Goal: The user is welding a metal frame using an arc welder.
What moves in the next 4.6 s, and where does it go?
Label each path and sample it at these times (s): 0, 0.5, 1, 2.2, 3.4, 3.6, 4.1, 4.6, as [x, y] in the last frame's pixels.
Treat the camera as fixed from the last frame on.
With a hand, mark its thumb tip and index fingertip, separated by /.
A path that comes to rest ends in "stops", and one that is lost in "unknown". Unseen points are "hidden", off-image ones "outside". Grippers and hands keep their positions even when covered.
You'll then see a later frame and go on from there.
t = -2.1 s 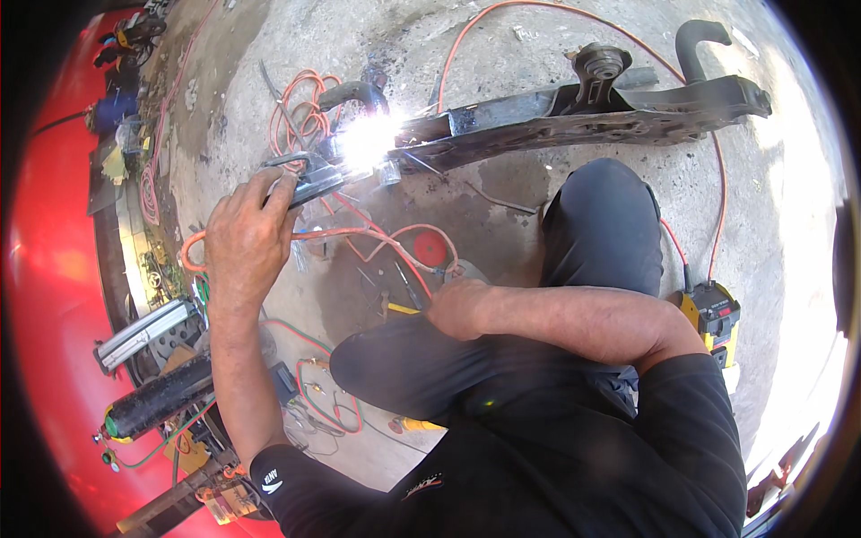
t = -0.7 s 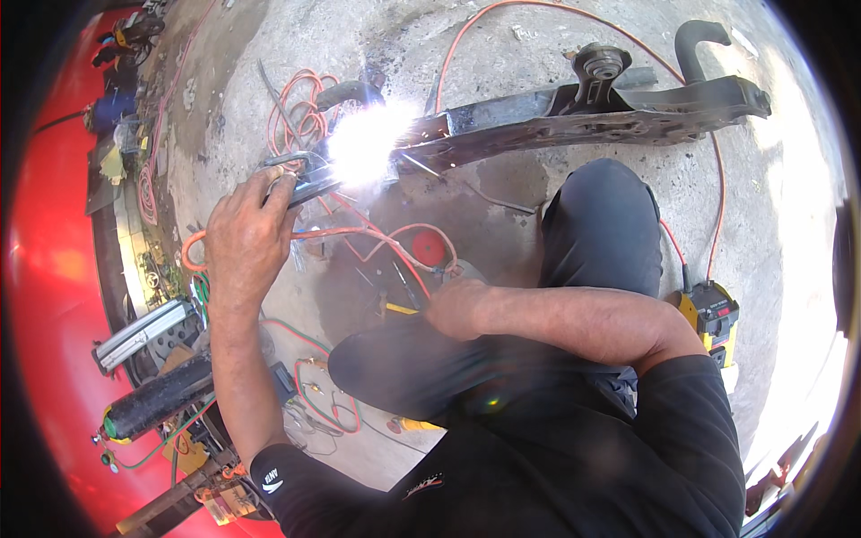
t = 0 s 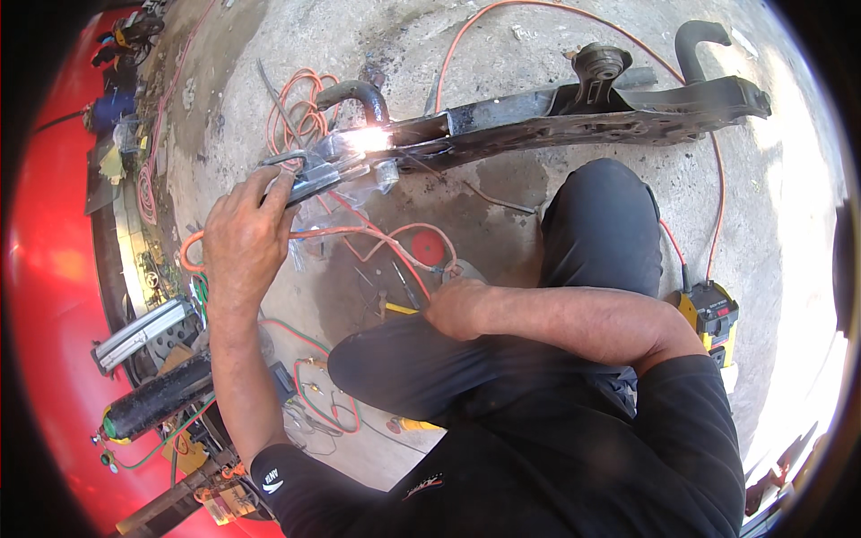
left hand: [288, 209]/[286, 176] [292, 207]/[290, 177] [296, 217]/[296, 182] stops

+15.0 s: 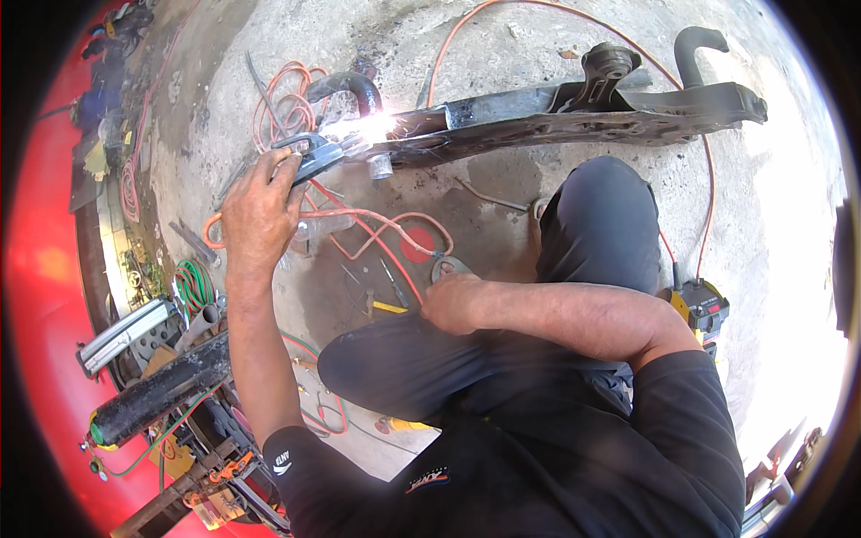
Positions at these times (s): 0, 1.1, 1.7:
welding electrode holder with orange cable: [312, 159] [259, 204] [210, 333]
left hand: [293, 187]/[294, 156] [253, 235]/[235, 210] [213, 332]/[221, 328]
right hand: [455, 319]/[447, 316] [457, 316]/[451, 313] [455, 300]/[440, 289]

